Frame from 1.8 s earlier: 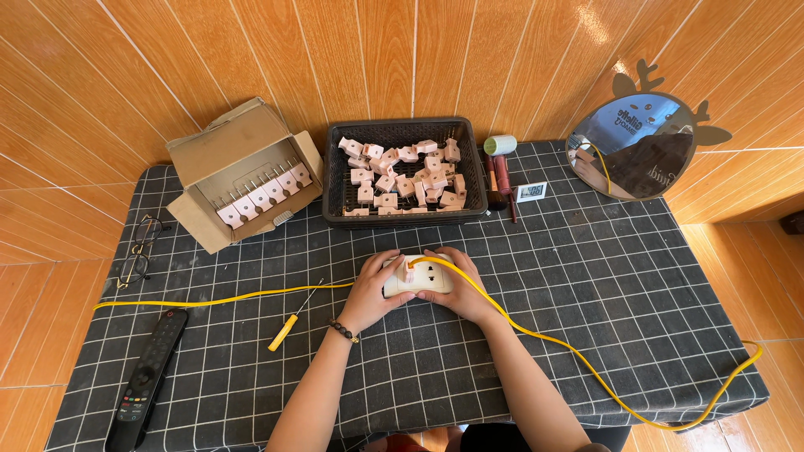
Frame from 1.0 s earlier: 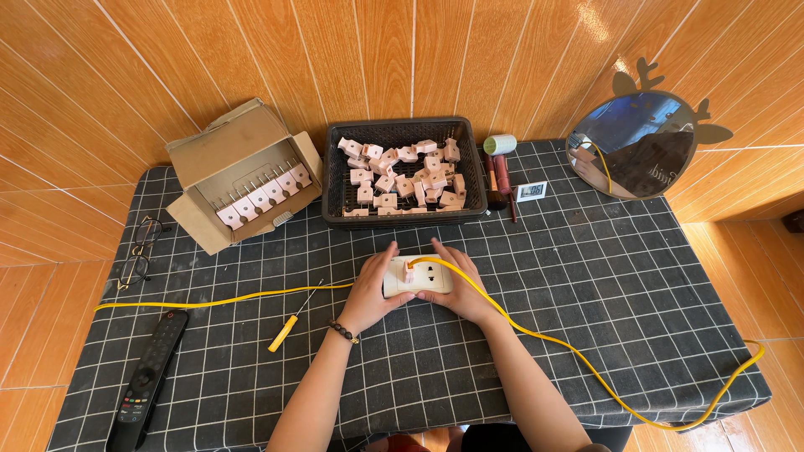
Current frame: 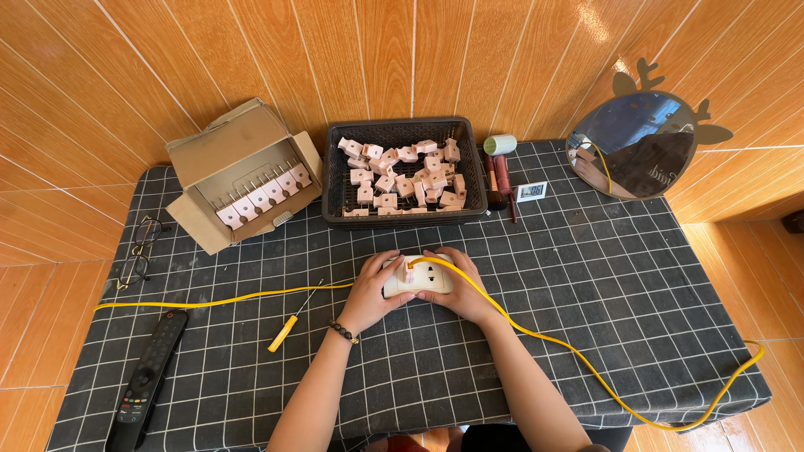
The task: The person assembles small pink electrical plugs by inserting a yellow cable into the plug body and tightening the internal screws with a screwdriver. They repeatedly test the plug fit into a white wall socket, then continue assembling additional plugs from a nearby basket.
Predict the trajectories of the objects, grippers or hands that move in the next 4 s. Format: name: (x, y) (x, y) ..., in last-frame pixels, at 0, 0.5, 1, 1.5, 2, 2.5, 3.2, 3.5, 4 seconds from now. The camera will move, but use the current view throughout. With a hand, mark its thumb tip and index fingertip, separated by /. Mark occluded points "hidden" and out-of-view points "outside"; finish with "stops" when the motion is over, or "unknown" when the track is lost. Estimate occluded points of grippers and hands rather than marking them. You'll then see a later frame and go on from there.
left hand: (413, 296)/(404, 257) (413, 296)/(404, 256) (413, 296)/(403, 254) (413, 296)/(403, 255) (413, 297)/(404, 256) (413, 298)/(404, 257) (414, 296)/(394, 243) (413, 297)/(403, 255) (414, 297)/(404, 258)
right hand: (416, 298)/(425, 254) (416, 298)/(425, 252) (416, 298)/(426, 251) (416, 298)/(426, 252) (416, 299)/(426, 251) (416, 299)/(428, 245) (417, 297)/(437, 236) (416, 299)/(427, 249) (413, 295)/(423, 251)

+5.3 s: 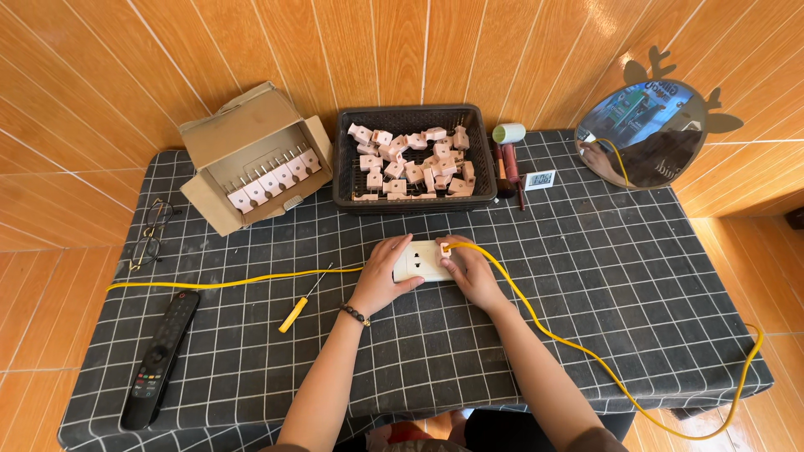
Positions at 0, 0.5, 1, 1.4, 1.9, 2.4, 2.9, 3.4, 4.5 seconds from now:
right hand: (439, 260)/(439, 247) (434, 282)/(453, 222) (433, 286)/(447, 224) (433, 286)/(443, 228) (432, 286)/(437, 239) (432, 286)/(438, 244) (434, 287)/(442, 233) (434, 286)/(439, 241) (433, 285)/(440, 233)

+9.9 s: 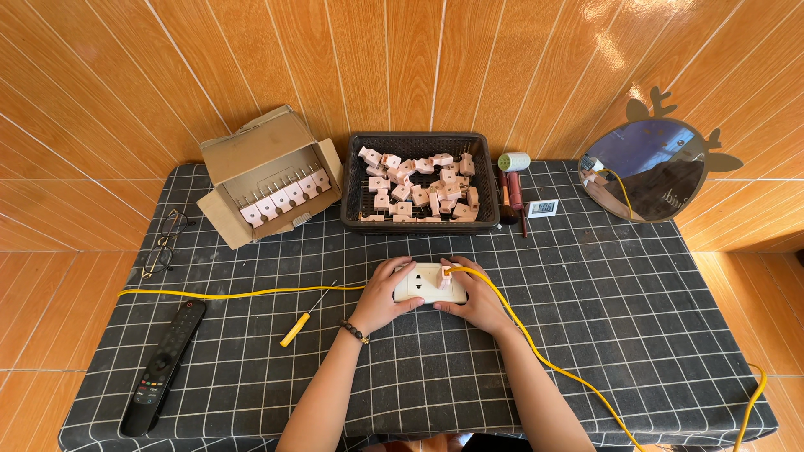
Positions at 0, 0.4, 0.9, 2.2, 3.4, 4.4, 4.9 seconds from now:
pink electrical plug: (445, 276) (445, 276) (445, 276) (445, 276) (445, 276) (446, 276) (465, 266)
yellow cable: (588, 384) (588, 384) (588, 384) (588, 384) (588, 384) (586, 383) (588, 402)
right hand: (433, 307)/(440, 263) (432, 307)/(440, 264) (432, 307)/(441, 259) (431, 307)/(441, 257) (432, 308)/(447, 250) (434, 289)/(438, 264) (447, 274)/(453, 270)

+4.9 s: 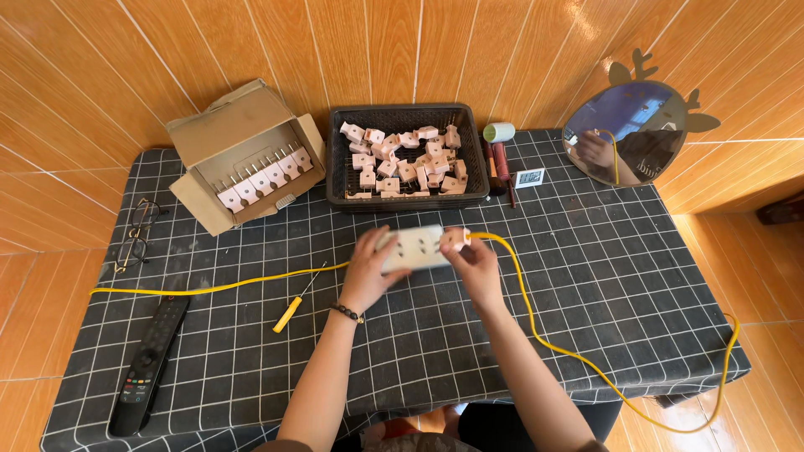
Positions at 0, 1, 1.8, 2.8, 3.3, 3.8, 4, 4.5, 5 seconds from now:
white wall socket: (416, 249) (388, 231) stops
pink electrical plug: (459, 237) (421, 264) (438, 272) (471, 250) stops
yellow cable: (584, 359) (584, 375) (575, 417) (571, 405) (566, 402) (566, 403) (567, 405) (572, 408) (574, 409)
yellow-handled screwdriver: (294, 306) (294, 306) (294, 306) (427, 268) (428, 263) (425, 265) (422, 268) (416, 264) (415, 271)
left hand: (411, 271)/(397, 239) (406, 261)/(414, 258) (387, 261)/(388, 249) (428, 275)/(429, 264) (425, 271)/(428, 263) (423, 268)/(431, 263) (421, 268)/(426, 262) (409, 261)/(417, 258) (406, 262)/(413, 265)
right hand: (440, 246)/(446, 242) (425, 282)/(423, 241) (443, 257)/(423, 256) (485, 236)/(462, 235) (485, 236)/(462, 234) (475, 243)/(460, 240) (477, 244)/(463, 240) (467, 249)/(456, 246) (470, 249)/(458, 244)

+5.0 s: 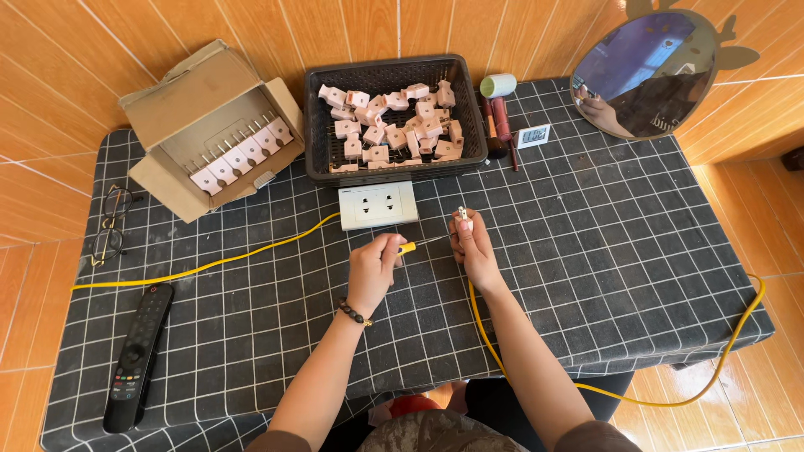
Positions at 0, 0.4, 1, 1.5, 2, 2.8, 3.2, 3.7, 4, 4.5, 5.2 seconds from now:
right hand: (465, 221)/(453, 216) (466, 220)/(454, 215) (465, 220)/(453, 215) (465, 219)/(452, 214) (462, 226)/(451, 215) (460, 228)/(450, 214) (461, 227)/(451, 214) (458, 222)/(455, 210) (452, 224)/(469, 212) (475, 215)/(471, 204) (453, 222)/(470, 204)

